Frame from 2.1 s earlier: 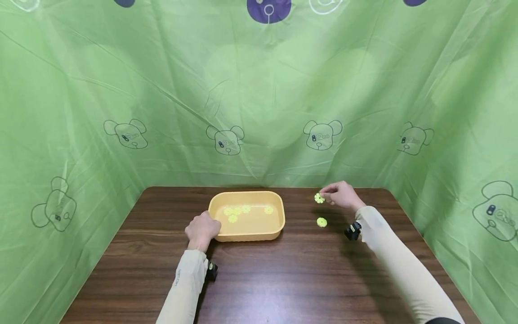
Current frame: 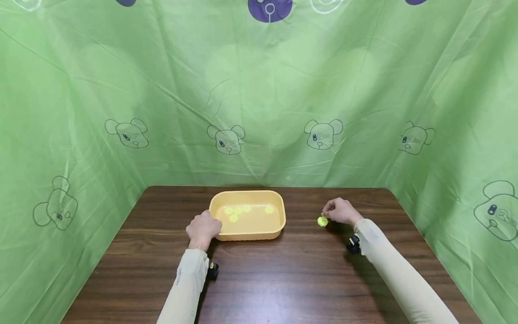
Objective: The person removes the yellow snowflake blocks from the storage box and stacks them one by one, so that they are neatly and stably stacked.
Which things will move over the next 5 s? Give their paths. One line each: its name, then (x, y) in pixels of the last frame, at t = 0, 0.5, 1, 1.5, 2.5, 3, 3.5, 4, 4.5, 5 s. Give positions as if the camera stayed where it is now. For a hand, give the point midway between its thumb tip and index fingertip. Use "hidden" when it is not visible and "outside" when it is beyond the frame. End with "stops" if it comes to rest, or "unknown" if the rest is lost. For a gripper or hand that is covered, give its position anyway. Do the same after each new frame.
yellow snowflake block: (247, 208) (247, 208) (247, 208) (247, 208) (247, 208) (245, 209) (245, 211) (247, 216) (267, 193) (305, 185)
right hand: (323, 216) (301, 202) (265, 189) (251, 194) (245, 205) (246, 208) (248, 214) (248, 216) (266, 192) (304, 184)

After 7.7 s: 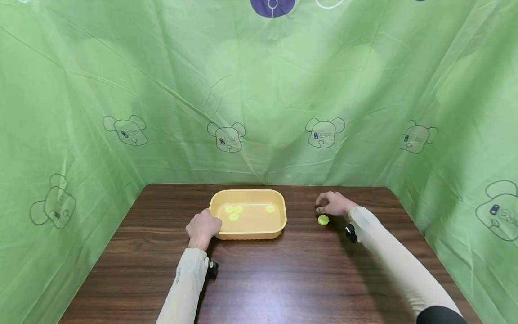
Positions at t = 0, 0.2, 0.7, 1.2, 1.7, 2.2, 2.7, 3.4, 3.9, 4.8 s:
yellow snowflake block: (234, 216) (234, 216) (234, 216) (234, 216) (234, 216) (234, 216) (234, 216) (233, 218) (253, 196) (322, 193)
right hand: (317, 210) (309, 202) (254, 192) (235, 210) (233, 219) (233, 218) (234, 219) (234, 219) (254, 195) (323, 192)

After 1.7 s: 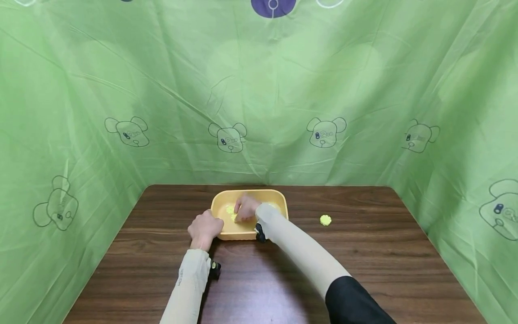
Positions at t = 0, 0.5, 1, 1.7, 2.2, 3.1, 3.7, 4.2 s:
yellow snowflake block: (235, 217) (235, 217) (235, 217) (234, 219) (254, 196) (324, 193) (324, 216) (324, 217)
right hand: (235, 219) (235, 218) (236, 220) (236, 220) (255, 195) (324, 192) (324, 214) (325, 217)

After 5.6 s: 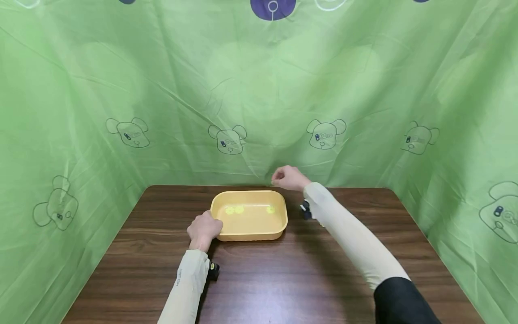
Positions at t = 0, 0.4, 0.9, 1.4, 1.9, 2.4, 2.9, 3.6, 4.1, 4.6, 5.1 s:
yellow snowflake block: (239, 210) (239, 210) (239, 210) (240, 211) (241, 212) (243, 214) (246, 218) (277, 189) (320, 186) (326, 203) (325, 218)
right hand: (272, 183) (243, 197) (234, 209) (236, 212) (242, 213) (248, 214) (250, 217) (278, 188) (319, 184) (326, 201) (326, 217)

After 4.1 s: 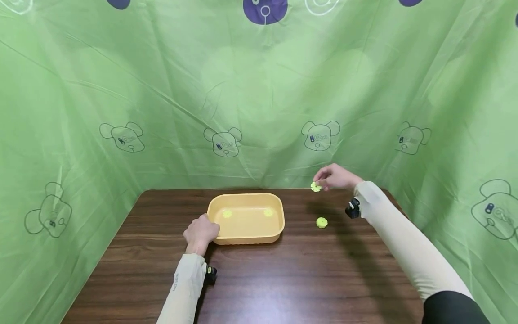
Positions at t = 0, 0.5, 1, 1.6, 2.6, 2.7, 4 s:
yellow snowflake block: (316, 186) (322, 204) (322, 219) stops
right hand: (314, 185) (323, 202) (322, 218) (322, 222) (321, 224) (321, 221) (227, 209)

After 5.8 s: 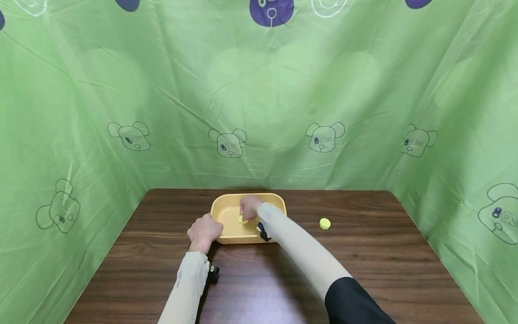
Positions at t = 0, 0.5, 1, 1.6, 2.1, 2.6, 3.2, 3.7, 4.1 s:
yellow snowflake block: (243, 220) (278, 196) (312, 196) (327, 218) (326, 223) stops
right hand: (244, 219) (276, 196) (312, 194) (326, 216) (326, 221) (325, 222) (325, 222) (318, 219) (290, 195)

